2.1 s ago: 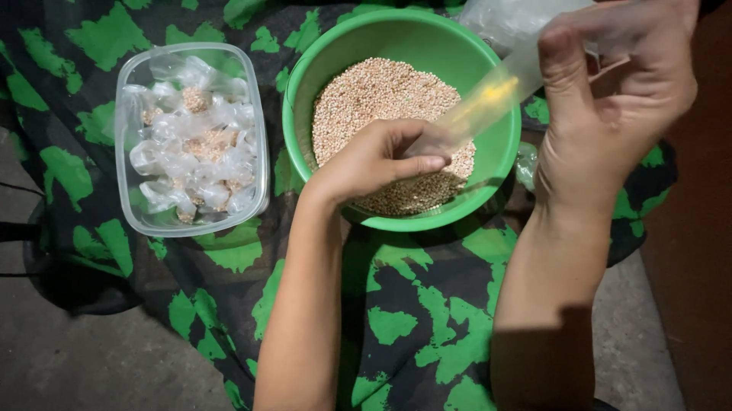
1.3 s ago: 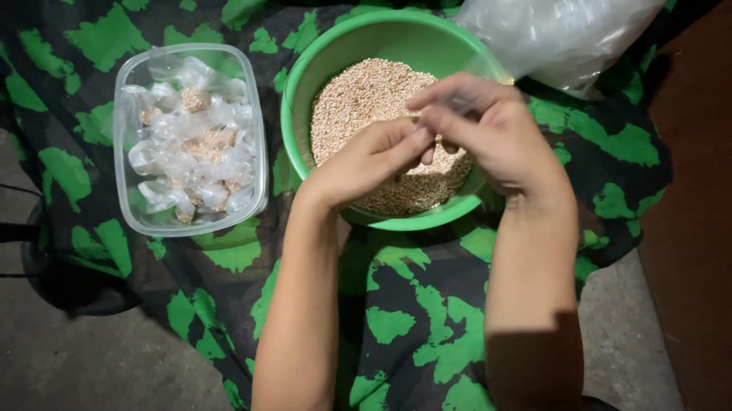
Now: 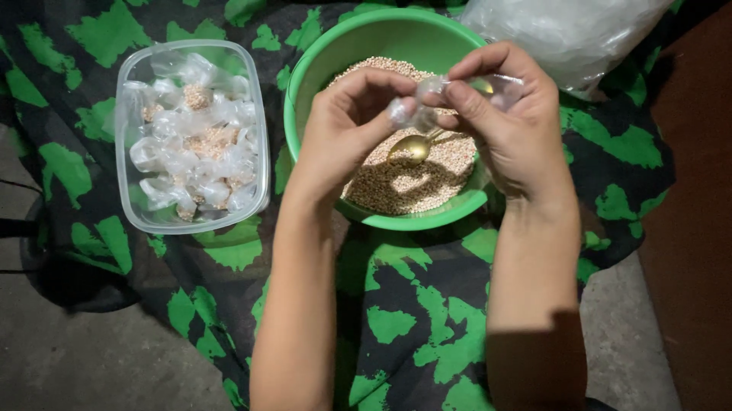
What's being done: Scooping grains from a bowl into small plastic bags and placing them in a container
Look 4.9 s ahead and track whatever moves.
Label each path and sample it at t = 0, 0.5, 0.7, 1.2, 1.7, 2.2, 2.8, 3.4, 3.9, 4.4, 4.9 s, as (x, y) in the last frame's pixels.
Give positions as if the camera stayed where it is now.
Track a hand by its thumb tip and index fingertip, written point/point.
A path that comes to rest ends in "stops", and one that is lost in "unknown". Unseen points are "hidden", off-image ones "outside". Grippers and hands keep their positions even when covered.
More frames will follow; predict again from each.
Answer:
small clear plastic bag: (423, 100) (406, 80) (419, 86) (405, 80) (389, 80) (188, 140) stops
small clear plastic bag: (531, 170) (531, 170) (531, 170) (531, 170) (531, 170) (531, 170) (551, 149) (379, 75) (400, 84) (407, 52) (403, 123)
left hand: (412, 112)/(410, 89) (405, 87)/(407, 75) (414, 108)/(410, 97) (404, 99)/(414, 94) (373, 82)/(372, 84) (175, 112)/(142, 116) (379, 108)/(363, 76) (337, 61)/(330, 57) (294, 52)/(288, 66) (272, 49)/(279, 49) (393, 83)/(363, 48)
right hand: (448, 96)/(458, 72) (409, 108)/(418, 98) (431, 95)/(438, 92) (426, 92)/(432, 94) (417, 98)/(424, 79) (557, 141)/(563, 120) (558, 73)/(551, 64) (451, 108)/(455, 83) (511, 58)/(517, 60) (539, 59)/(555, 34) (392, 125)/(410, 40)

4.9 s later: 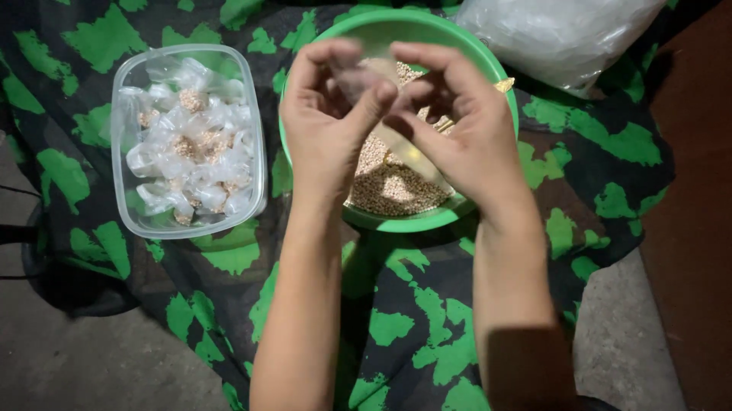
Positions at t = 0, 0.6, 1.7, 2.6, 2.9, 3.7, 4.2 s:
gold metal spoon: (444, 124) (444, 124) (408, 115) (510, 92) (528, 73) (462, 110) (542, 79)
small clear plastic bag: (395, 126) (132, 208) (362, 108) (390, 136) (385, 124) (384, 115) (387, 128)
left hand: (387, 87)/(357, 52) (65, 176)/(92, 192) (334, 75)/(366, 114) (386, 101)/(394, 133) (365, 86)/(399, 128) (357, 80)/(392, 124) (364, 85)/(374, 143)
right hand: (388, 128)/(404, 45) (497, 93)/(522, 62) (452, 82)/(435, 86) (599, 48)/(581, 51) (644, 56)/(617, 31) (525, 68)/(509, 69) (660, 37)/(636, 40)

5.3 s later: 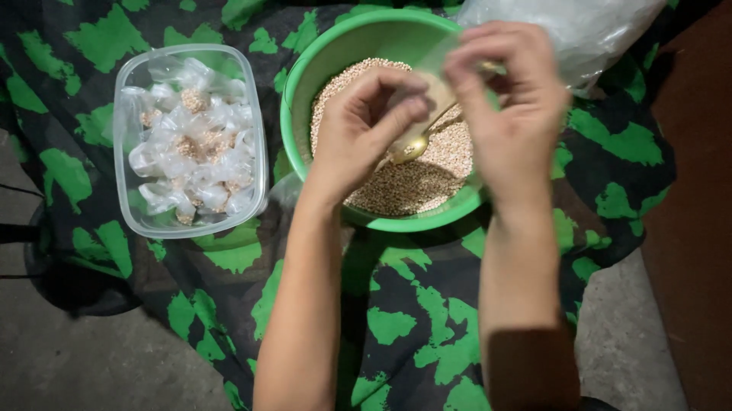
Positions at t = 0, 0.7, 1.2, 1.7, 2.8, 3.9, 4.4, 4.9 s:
small clear plastic bag: (421, 105) (482, 99) (404, 104) (398, 106) (424, 108) (184, 189) stops
left hand: (423, 109)/(425, 92) (435, 152)/(421, 142) (354, 74)/(352, 61) (394, 111)/(390, 81) (416, 126)/(426, 133) (188, 112)/(176, 127) (310, 96)/(304, 107) (306, 94)/(299, 100)
right hand: (447, 59)/(455, 62) (575, 27)/(591, 10) (483, 117)/(475, 115) (422, 98)/(430, 76) (434, 98)/(429, 89) (650, 0)/outside unknown

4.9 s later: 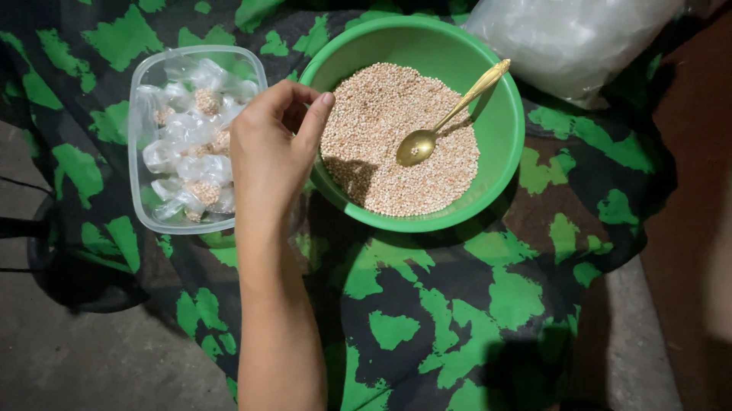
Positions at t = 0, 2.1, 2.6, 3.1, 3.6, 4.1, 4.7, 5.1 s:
small clear plastic bag: hidden (334, 92) (352, 111) (393, 137) (428, 114) (393, 124) (288, 162) (290, 172)
small clear plastic bag: hidden (441, 112) (441, 112) (441, 112) (441, 112) (441, 112) (437, 125) (399, 100)
left hand: (326, 102)/(318, 108) (266, 102)/(265, 103) (298, 121)/(286, 116) (406, 164)/(385, 104) (358, 130)/(355, 123) (392, 119)/(376, 82) (365, 113)/(371, 112) (390, 125)/(387, 113)

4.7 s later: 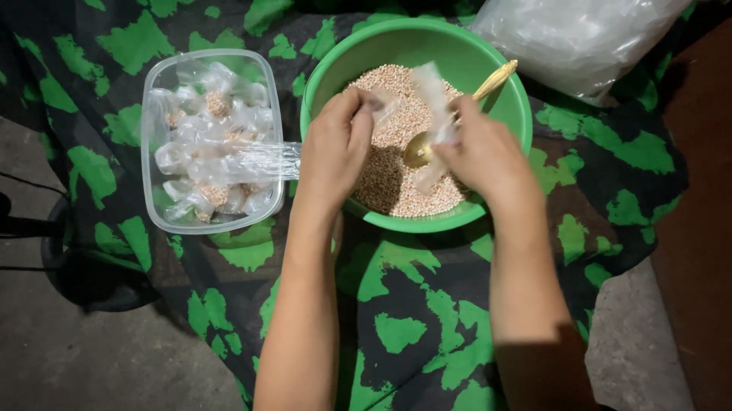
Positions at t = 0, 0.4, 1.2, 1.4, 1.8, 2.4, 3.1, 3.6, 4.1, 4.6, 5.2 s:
gold metal spoon: (464, 108) (464, 108) (471, 132) (477, 130) (573, 100) (554, 112) (551, 106) (596, 68) (501, 116) (494, 123) (494, 123)
small clear plastic bag: (292, 160) (294, 170) (286, 176) (285, 175) (290, 172) (397, 161) (404, 159) (396, 159) (397, 147) (459, 104) (507, 111)
small clear plastic bag: (439, 123) (400, 98) stops
left hand: (367, 112)/(373, 110) (393, 123)/(390, 112) (378, 109)/(386, 121) (374, 103)/(390, 134) (406, 143)/(398, 143) (411, 137)/(401, 161) (418, 163)/(427, 148) (424, 163)/(435, 124) (431, 123)/(416, 75) (444, 131)/(441, 97) (468, 160)/(470, 138)
right hand: (440, 144)/(457, 110) (486, 86)/(509, 44) (513, 89)/(496, 101) (532, 87)/(515, 91) (679, 66)/(654, 67) (653, 63)/(634, 67) (640, 57)/(624, 60) outside/(702, 53) (538, 103)/(560, 85) (525, 61)/(548, 61) (568, 61)/(623, 48)

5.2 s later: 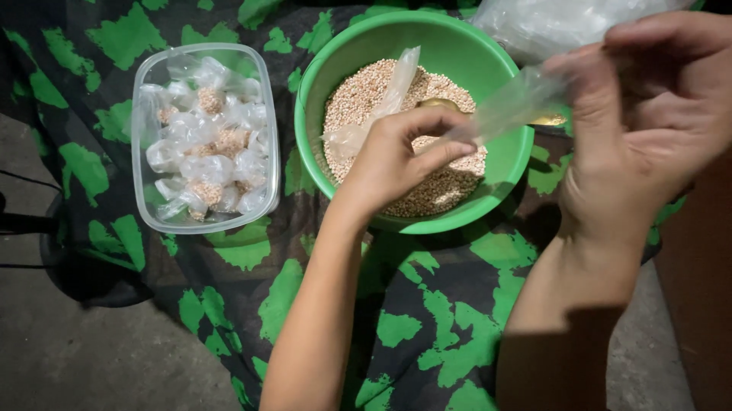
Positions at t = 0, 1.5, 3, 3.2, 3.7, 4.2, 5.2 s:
small clear plastic bag: (509, 103) (553, 83) (413, 83) (432, 88) (339, 70) hidden hidden
small clear plastic bag: (387, 107) (387, 107) (387, 107) (387, 107) (387, 107) (387, 107) (379, 92)
left hand: (468, 154)/(471, 130) (457, 123)/(460, 142) (409, 90)/(408, 74) (429, 109)/(425, 93) (351, 108)/(347, 99) (299, 118)/(275, 97) (256, 85)/(254, 68)
right hand: (574, 48)/(634, 34) (726, 67)/(686, 19) (406, 122)/(430, 103) (445, 96)/(451, 95) (502, 85)/(517, 71) (508, 91)/(518, 71) (486, 103)/(476, 67)

